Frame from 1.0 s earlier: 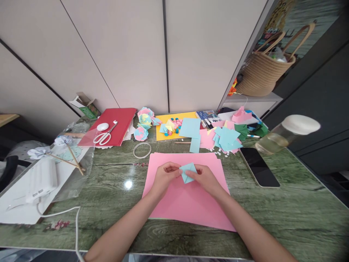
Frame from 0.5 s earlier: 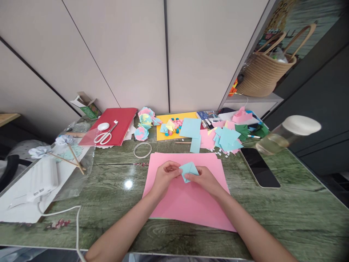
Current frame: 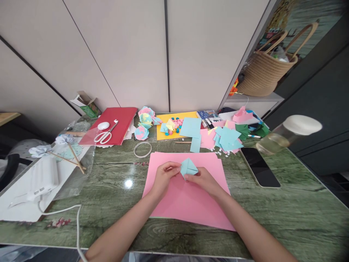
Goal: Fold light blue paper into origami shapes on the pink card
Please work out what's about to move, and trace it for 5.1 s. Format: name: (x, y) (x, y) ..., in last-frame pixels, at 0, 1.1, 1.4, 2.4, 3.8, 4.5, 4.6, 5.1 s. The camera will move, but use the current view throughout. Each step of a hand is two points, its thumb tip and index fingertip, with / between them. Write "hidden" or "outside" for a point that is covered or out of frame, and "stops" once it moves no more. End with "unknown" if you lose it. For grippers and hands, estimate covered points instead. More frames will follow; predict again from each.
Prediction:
left hand: (181, 169)/(181, 167) (184, 171)/(182, 162) (183, 171)/(182, 162) (184, 173)/(186, 166) (187, 177)/(185, 163) (190, 177)/(187, 168) (189, 175)/(186, 168) (186, 173)/(184, 163)
right hand: (185, 176)/(185, 177) (185, 176)/(181, 172) (190, 168)/(186, 171) (188, 169)/(192, 174) (187, 170)/(188, 175) (189, 168)/(187, 167) stops

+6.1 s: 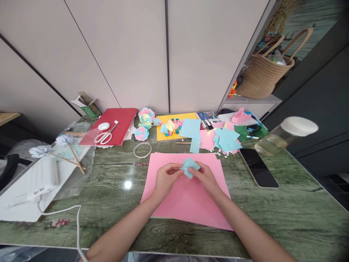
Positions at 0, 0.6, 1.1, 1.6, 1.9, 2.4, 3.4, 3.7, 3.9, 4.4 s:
light blue folded origami paper: (190, 167) (191, 171) (191, 171) (191, 171) (191, 171) (189, 167) (185, 170) (185, 173) stops

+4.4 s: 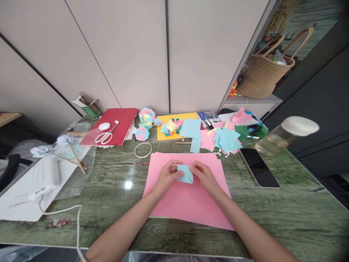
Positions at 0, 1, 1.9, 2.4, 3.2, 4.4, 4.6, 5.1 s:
light blue folded origami paper: (185, 173) (186, 170) (190, 166) (188, 167) (189, 167) (186, 171) (187, 166) (185, 166)
right hand: (190, 166)/(194, 173) (188, 169)/(190, 171) (193, 165)/(193, 169) (192, 164)/(193, 171) (196, 162)/(196, 170) (190, 169)/(192, 174) (192, 165)/(192, 168) (194, 164)/(194, 165)

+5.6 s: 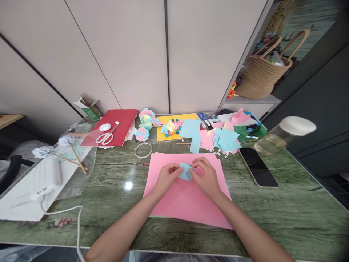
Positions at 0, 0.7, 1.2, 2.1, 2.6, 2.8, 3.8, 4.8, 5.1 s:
light blue folded origami paper: (185, 171) (184, 172) (182, 172) (188, 176) (188, 178) (187, 172) stops
left hand: (184, 169)/(183, 172) (181, 166)/(181, 175) (179, 164)/(179, 172) (189, 175)/(190, 174) (189, 176)/(190, 176) (186, 171)/(187, 171) (185, 171)/(186, 170) (185, 171)/(184, 164) (186, 172)/(184, 164)
right hand: (192, 169)/(193, 170) (188, 175)/(181, 173) (190, 173)/(185, 163) (187, 169)/(191, 171) (187, 170)/(190, 171) (186, 171)/(188, 170) (189, 166)/(191, 173) (191, 164)/(195, 174) (191, 164)/(197, 174)

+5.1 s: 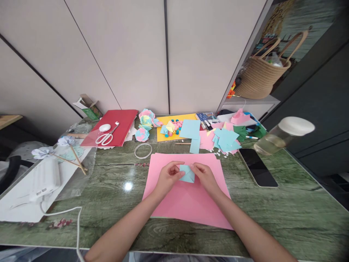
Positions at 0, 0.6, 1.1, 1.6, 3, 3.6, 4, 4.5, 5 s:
left hand: (186, 172)/(184, 165) (186, 172)/(185, 165) (181, 168)/(181, 171) (182, 168)/(181, 171) (179, 166)/(180, 168) (181, 166)/(182, 170) (184, 170)/(183, 168) (189, 176)/(186, 170) (189, 176)/(186, 171)
right hand: (191, 164)/(196, 174) (187, 170)/(192, 175) (186, 171)/(190, 175) (186, 173)/(183, 175) (184, 178)/(182, 175) (188, 170)/(186, 174) (187, 169)/(188, 174) (186, 170)/(185, 173) (188, 167)/(186, 170)

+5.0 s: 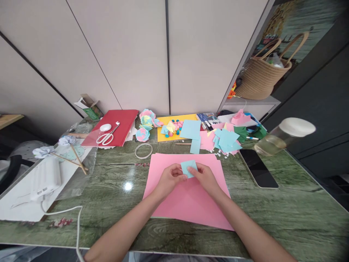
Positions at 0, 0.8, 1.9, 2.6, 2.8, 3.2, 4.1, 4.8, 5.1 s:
light blue folded origami paper: (189, 169) (190, 170) (184, 175) (183, 175) (185, 173) (184, 170) (180, 173) (182, 177) (182, 176)
left hand: (190, 177)/(187, 171) (185, 177)/(186, 173) (186, 176)/(186, 165) (182, 173)/(180, 167) (182, 172)/(182, 168) (184, 172)/(184, 167) (181, 167)/(179, 164) (181, 169)/(183, 167) (180, 168)/(181, 166)
right hand: (189, 167)/(187, 170) (196, 163)/(198, 169) (190, 168)/(191, 172) (182, 181)/(180, 171) (183, 178)/(182, 170) (189, 169)/(187, 170) (189, 175)/(185, 169) (187, 180)/(183, 179) (187, 179)/(185, 178)

